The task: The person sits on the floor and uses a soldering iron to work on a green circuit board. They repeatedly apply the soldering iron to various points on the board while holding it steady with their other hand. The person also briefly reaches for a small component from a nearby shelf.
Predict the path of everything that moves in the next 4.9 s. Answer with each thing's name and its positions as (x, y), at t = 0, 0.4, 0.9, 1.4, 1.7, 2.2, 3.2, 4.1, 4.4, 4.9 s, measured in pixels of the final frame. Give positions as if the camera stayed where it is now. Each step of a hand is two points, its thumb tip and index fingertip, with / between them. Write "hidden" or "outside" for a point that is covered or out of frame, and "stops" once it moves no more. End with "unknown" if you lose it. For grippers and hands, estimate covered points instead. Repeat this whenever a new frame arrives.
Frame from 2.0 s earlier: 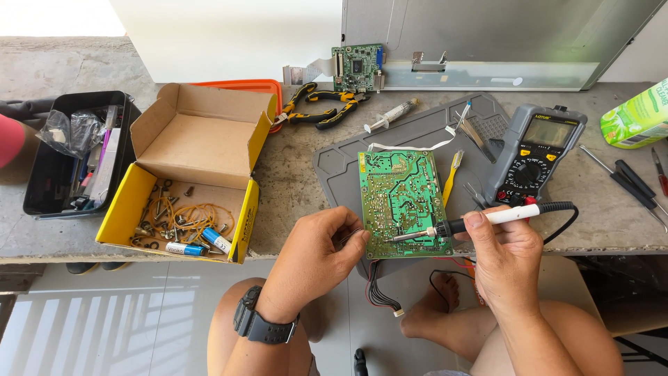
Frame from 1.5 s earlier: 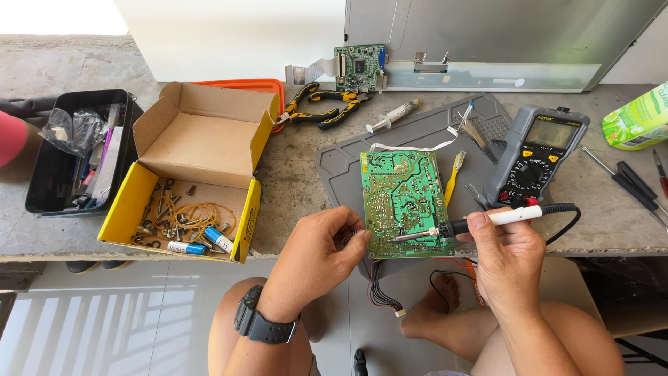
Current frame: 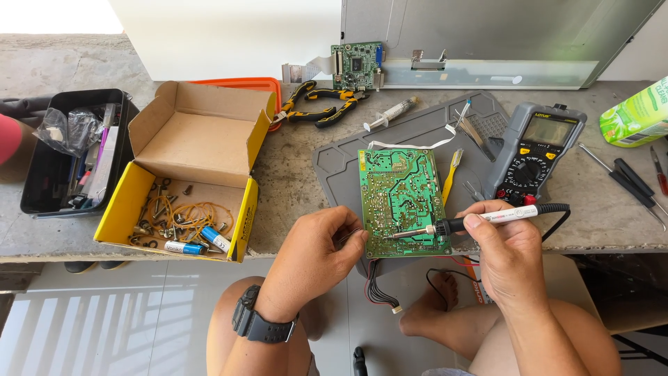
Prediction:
black and white soldering iron: (475, 221) (472, 219) (474, 223) (473, 225) (475, 224) (474, 223) (482, 220) (483, 239) (483, 239) (485, 247)
right hand: (472, 218)/(466, 215) (472, 222)/(480, 203) (472, 234)/(483, 216) (473, 235)/(481, 220) (473, 235)/(481, 221) (473, 232)/(481, 220) (482, 230)/(489, 214) (482, 250)/(488, 233) (481, 251)/(487, 234) (482, 260)/(486, 247)

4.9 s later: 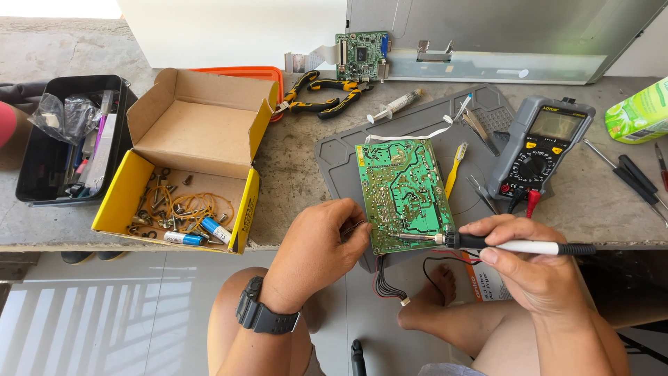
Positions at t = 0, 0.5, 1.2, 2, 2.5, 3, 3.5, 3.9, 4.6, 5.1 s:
black and white soldering iron: (491, 243) (494, 260) (461, 314) (451, 323) (485, 311) (484, 300) (481, 303) (472, 314) (463, 322) (461, 322)
right hand: (487, 256)/(492, 244) (483, 272)/(485, 263) (448, 322)/(454, 313) (441, 325)/(443, 322) (466, 316)/(481, 298) (468, 300)/(482, 286) (462, 302)/(477, 287) (454, 314)/(469, 300) (442, 318)/(463, 309) (441, 318)/(462, 310)

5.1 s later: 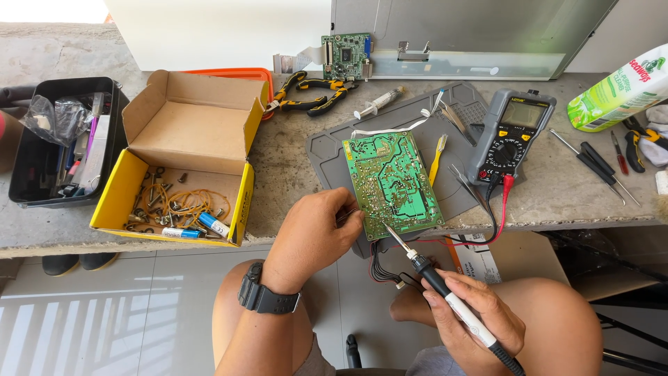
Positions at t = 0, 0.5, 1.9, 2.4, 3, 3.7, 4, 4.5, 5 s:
black and white soldering iron: (447, 295) (439, 292) (425, 300) (426, 301) (424, 299) (436, 299) stops
right hand: (429, 293)/(447, 283) (429, 293)/(442, 294) (422, 296)/(422, 297) (420, 298)/(424, 298) (419, 297)/(423, 296) (426, 295)/(440, 293) stops

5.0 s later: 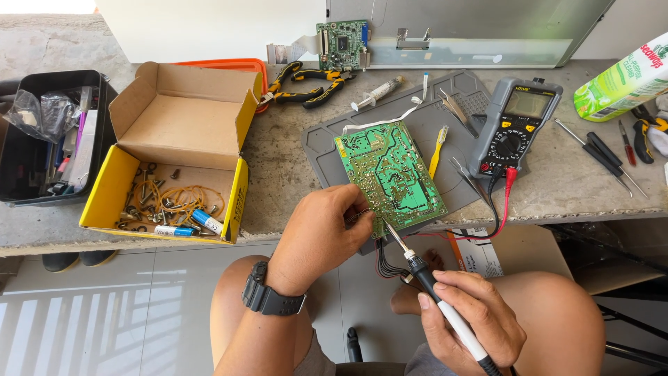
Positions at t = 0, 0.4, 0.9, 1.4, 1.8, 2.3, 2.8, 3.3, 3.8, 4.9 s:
black and white soldering iron: (436, 298) (437, 298) (436, 298) (436, 298) (437, 298) (461, 292) (467, 289) (468, 282) (465, 283) (461, 292)
coil of thin solder wire: (358, 213) (349, 208) (351, 206) (350, 206) (351, 206) (350, 207) (347, 199) stops
left hand: (367, 217)/(355, 221) (359, 207)/(348, 214) (361, 206)/(349, 213) (359, 206)/(348, 214) (360, 207)/(347, 214) (360, 207)/(347, 213) (359, 198)/(349, 207) stops
right hand: (425, 291)/(438, 286) (426, 291)/(437, 287) (425, 291)/(438, 286) (426, 290)/(437, 286) (425, 291)/(438, 287) (448, 290)/(465, 280) (454, 287)/(467, 276) (456, 280)/(463, 267) (452, 282)/(461, 270) (448, 291)/(462, 278)

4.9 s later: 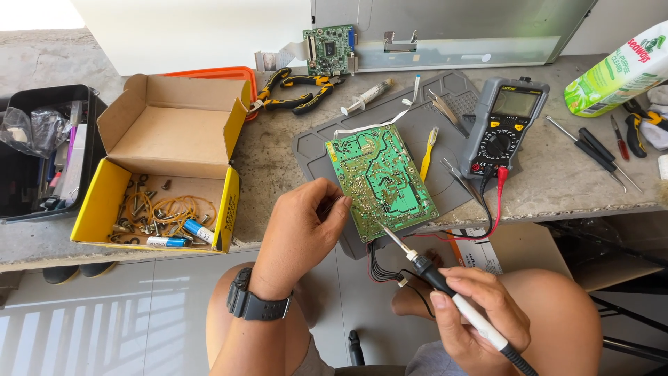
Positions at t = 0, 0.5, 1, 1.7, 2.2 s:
black and white soldering iron: (453, 295) (445, 295) (445, 295) (471, 284) (534, 300)
left hand: (344, 203)/(336, 212) (343, 203)/(336, 212) (344, 203)/(335, 212) (346, 199)/(339, 199) (429, 290)/(439, 296)
right hand: (440, 293)/(454, 281) (431, 292)/(443, 282) (432, 292)/(444, 282) (452, 285)/(471, 274) (530, 322)/(546, 309)

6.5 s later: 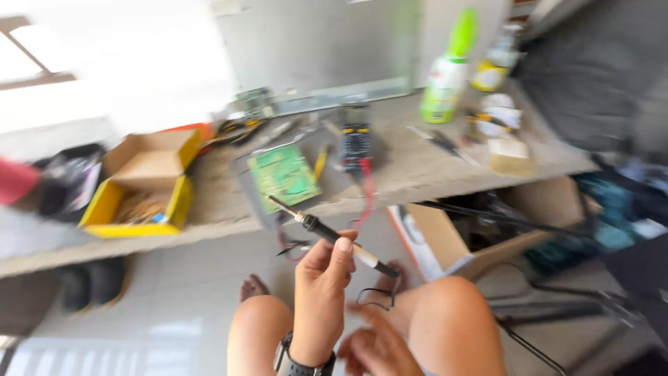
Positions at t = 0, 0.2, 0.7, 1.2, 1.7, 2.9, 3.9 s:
black and white soldering iron: (334, 238) (293, 232) (323, 157) (296, 147) (275, 162) (335, 186) (332, 198)
coil of thin solder wire: hidden hidden hidden (260, 182) (238, 201) (234, 204) (242, 209)
left hand: (345, 242)/(359, 241) (300, 231)/(318, 233) (272, 205)/(284, 192) (263, 181)/(254, 157) (246, 199)/(247, 200) (242, 201)/(239, 205) (252, 206)/(246, 213)
right hand: (352, 322)/(346, 291) (335, 282)/(342, 236) (345, 180)/(344, 162) (285, 178)/(287, 163) (265, 188)/(268, 173) (338, 181)/(338, 182) (333, 193)/(333, 195)

